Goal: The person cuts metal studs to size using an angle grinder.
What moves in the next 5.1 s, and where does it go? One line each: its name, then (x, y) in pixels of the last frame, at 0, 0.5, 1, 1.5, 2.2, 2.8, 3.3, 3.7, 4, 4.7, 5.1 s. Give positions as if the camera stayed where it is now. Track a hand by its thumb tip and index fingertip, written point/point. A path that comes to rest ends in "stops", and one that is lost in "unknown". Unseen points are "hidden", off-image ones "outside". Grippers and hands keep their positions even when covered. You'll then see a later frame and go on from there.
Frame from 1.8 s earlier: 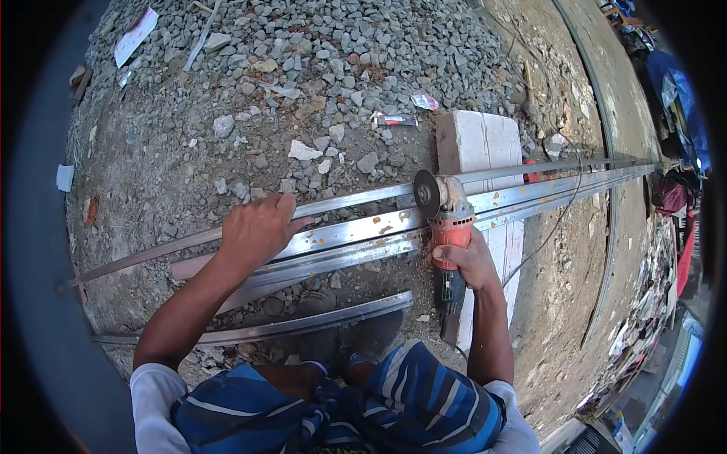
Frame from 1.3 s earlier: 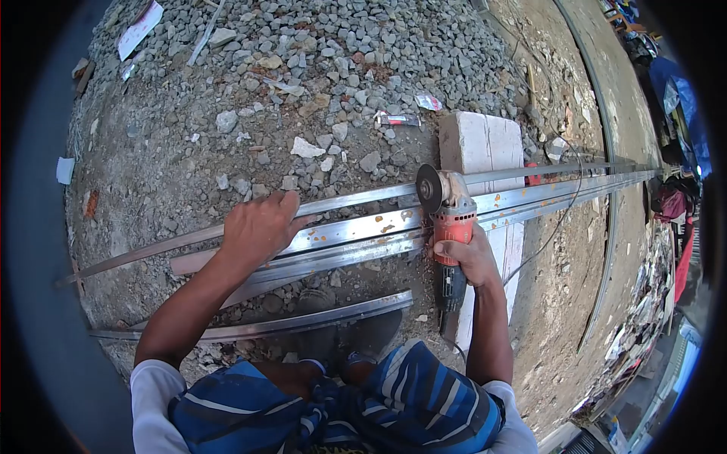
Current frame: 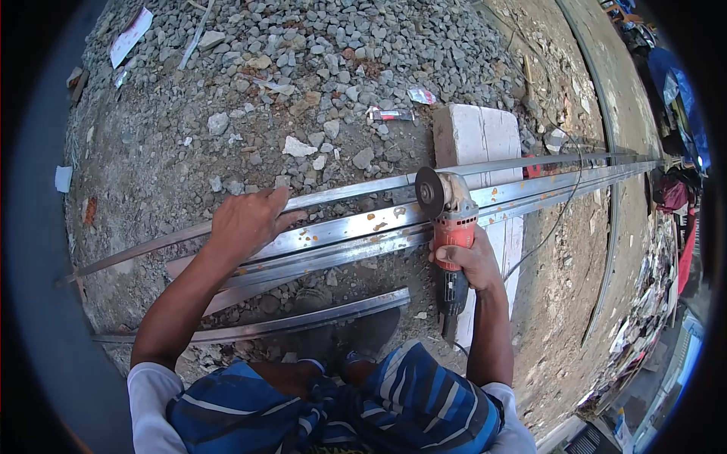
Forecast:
red and black angle grinder: (453, 236) (453, 228) (445, 226) (443, 220) (441, 215) (441, 214) (441, 213) (440, 212) (440, 211) (468, 233) (465, 229)
long silver metal stud: (381, 185) (380, 170) (380, 170) (375, 173) (379, 176) (379, 177) (382, 178) (382, 178) (382, 179) (536, 152) (536, 152)
left hand: (299, 217)/(272, 206) (302, 216)/(274, 194) (292, 204)/(274, 183) (293, 204)/(275, 183) (293, 206)/(277, 181) (291, 207)/(277, 183) (292, 208)/(276, 184) (292, 207)/(276, 184) (291, 208)/(276, 183) (309, 206)/(296, 179) (315, 203)/(301, 179)
right hand: (441, 253)/(439, 232) (442, 243)/(438, 220) (433, 239)/(431, 222) (431, 235)/(429, 216) (430, 230)/(427, 209) (429, 228)/(429, 211) (428, 228)/(426, 210) (428, 226)/(426, 210) (428, 225)/(426, 208) (457, 247)/(456, 230) (452, 241)/(455, 221)

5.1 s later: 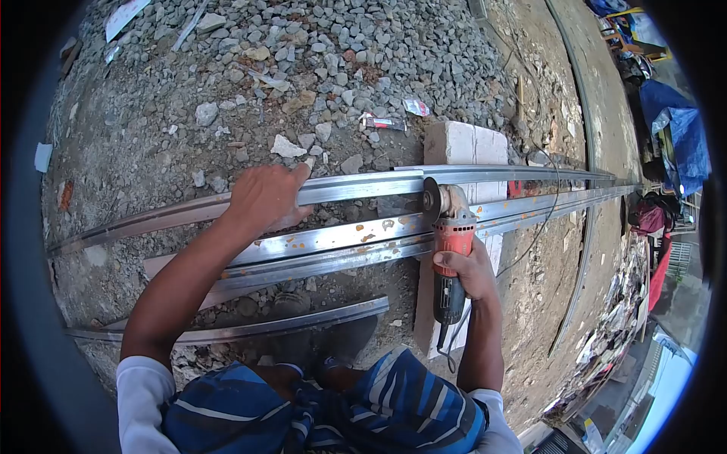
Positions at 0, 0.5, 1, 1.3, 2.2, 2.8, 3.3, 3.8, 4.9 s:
red and black angle grinder: (452, 246) (456, 239) (455, 238) (454, 241) (454, 235) (477, 272) (497, 270) (495, 271) (495, 264)
short silver metal stud: (248, 202) (254, 206) (257, 208) (258, 207) (258, 210) (232, 206) (204, 176) (182, 85) (184, 60)
short silver metal stud: (216, 299) (216, 299) (216, 299) (216, 299) (216, 299) (216, 299) (216, 299) (216, 299) (191, 318)
left hand: (304, 209)/(291, 183) (303, 214)/(292, 188) (305, 215)/(292, 188) (305, 215)/(291, 189) (304, 217)/(293, 189) (284, 220)/(267, 184) (189, 224)/(170, 202) (159, 110)/(149, 75) (174, 344)/(164, 319)
right hand: (439, 258)/(442, 238) (442, 253)/(443, 231) (442, 251)/(446, 230) (439, 255)/(445, 235) (441, 249)/(445, 229) (476, 280)/(469, 260) (465, 250)/(452, 233) (501, 270)/(490, 253) (503, 263)/(488, 247)

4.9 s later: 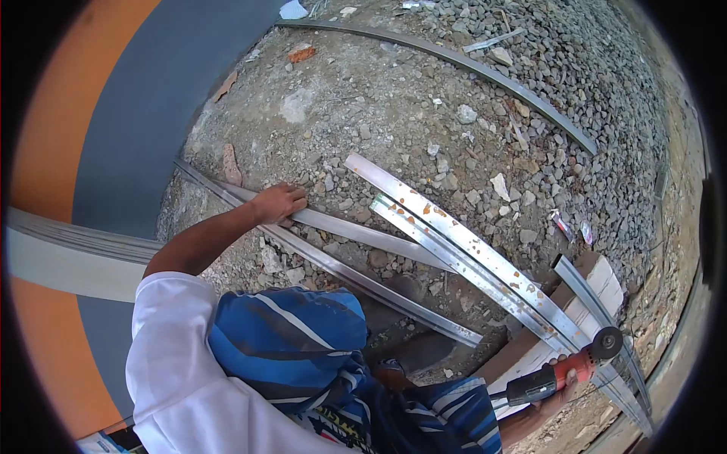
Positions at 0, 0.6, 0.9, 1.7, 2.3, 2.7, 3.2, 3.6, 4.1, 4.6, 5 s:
red and black angle grinder: (566, 371) (576, 378) (573, 394) (569, 416) (547, 453) (581, 412) (581, 405) (582, 401) (578, 399) (575, 402) (581, 392)
long silver metal stud: (613, 333) (613, 333) (613, 333) (613, 333) (616, 312) (559, 246) (481, 189) (445, 169) (441, 167) (503, 223) (534, 261)
short silver metal stud: (329, 224) (297, 238) (324, 210) (471, 64) stops
left hand: (286, 225)/(302, 203) (233, 212)/(232, 195) (239, 147)/(238, 126) (601, 249)/(602, 236) (517, 214)/(522, 191) (354, 143)/(385, 98) (482, 211)/(481, 178) (347, 128)/(351, 107) (318, 108)/(327, 93) (316, 106)/(326, 94) (302, 107)/(320, 93)
right hand: (572, 372)/(570, 356) (581, 379)/(579, 364) (579, 396)/(578, 384) (572, 418)/(575, 403) outside/(559, 442) (583, 417)/(590, 397) (600, 350)/(602, 320) (598, 346)/(599, 318) (595, 355)/(596, 328) (577, 408)/(586, 384) (581, 396)/(586, 375)

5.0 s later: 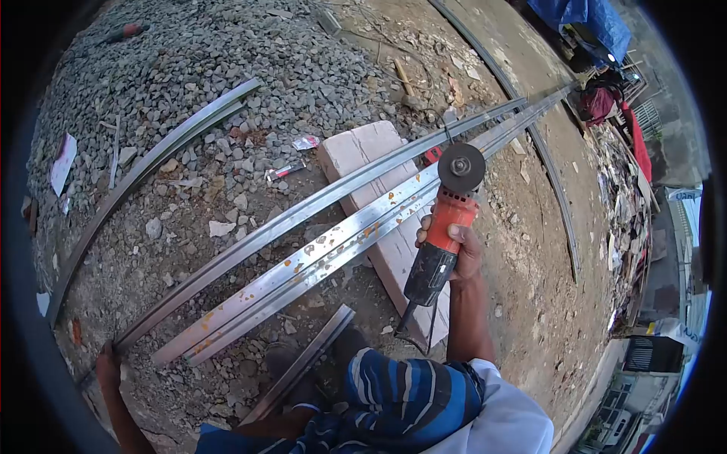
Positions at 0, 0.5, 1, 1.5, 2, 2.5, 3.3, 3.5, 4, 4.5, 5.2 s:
red and black angle grinder: (448, 225) (455, 227) (447, 222) (479, 213) (477, 234) (457, 239) hidden hidden hidden hidden hidden
long silver metal stud: (312, 205) (258, 240) stops
short silver metal stud: (278, 392) (278, 392) (255, 384) (196, 283) (195, 252) (209, 274) (188, 297) (178, 292) (169, 297) (164, 301) (165, 303)
left hand: (116, 361)/(107, 340) (226, 406)/(207, 393) (235, 429)/(217, 416) (197, 317)/(173, 303) (204, 282)/(189, 252) (205, 297)/(185, 272) (203, 302)/(182, 280) (196, 305)/(179, 284) (180, 319)/(161, 297) (167, 327)/(150, 304) (165, 328)/(147, 308)
right hand: (451, 229)/(433, 210) (462, 226)/(442, 206) (458, 217)/(432, 199) (487, 211)/(468, 196) (478, 234)/(464, 222) (462, 236)/(444, 225) unknown

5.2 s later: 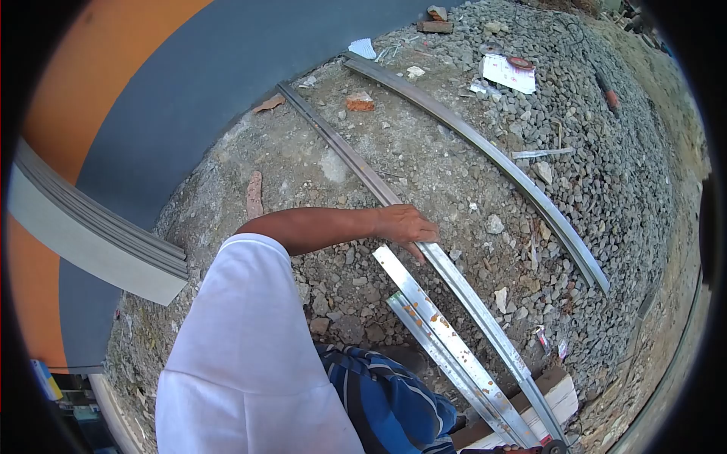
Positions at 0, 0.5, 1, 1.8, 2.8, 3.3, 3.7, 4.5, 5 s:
red and black angle grinder: hidden hidden hidden hidden hidden outside outside (507, 424) (510, 419)
long silver metal stud: (491, 335) (491, 335) (491, 335) (491, 335) (491, 335) (491, 335) (491, 335) (504, 368) (506, 370)
short silver metal stud: (407, 221) (407, 222) (409, 220) (424, 239) (429, 249) (465, 287) (474, 307) (469, 301) (465, 300)
left hand: (418, 263)/(434, 238) (419, 263)/(434, 239) (419, 263)/(435, 239) (440, 288)/(456, 264) (479, 344)/(490, 323) (483, 343)/(497, 322) (479, 337)/(496, 321) (475, 334)/(490, 316) (472, 333)/(487, 316)

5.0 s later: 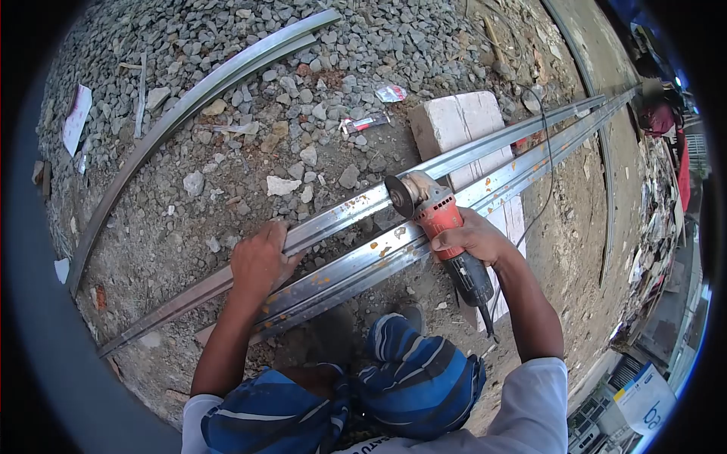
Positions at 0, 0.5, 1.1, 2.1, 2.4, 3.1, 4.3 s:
red and black angle grinder: (444, 229) (438, 218) (438, 218) (518, 251) (527, 254) (467, 250) (440, 233)
long silver metal stud: (375, 201) (370, 204) (365, 206) (416, 192) (416, 192) (369, 196) (357, 203)
short silver metal stud: (250, 267) (244, 268) (243, 270) (237, 279) (288, 341) (285, 351) (285, 351)
left hand: (300, 253)/(283, 229) (300, 254)/(283, 231) (298, 255)/(283, 230) (220, 326)/(194, 304) (272, 373)/(255, 353) (295, 253)/(279, 230) (291, 254)/(277, 232)
right hand: (437, 245)/(431, 233) (430, 234)/(424, 220) (429, 235)/(424, 220) (520, 262)/(502, 235) (529, 261)/(512, 239) (462, 265)/(451, 245) (432, 249)/(426, 228)

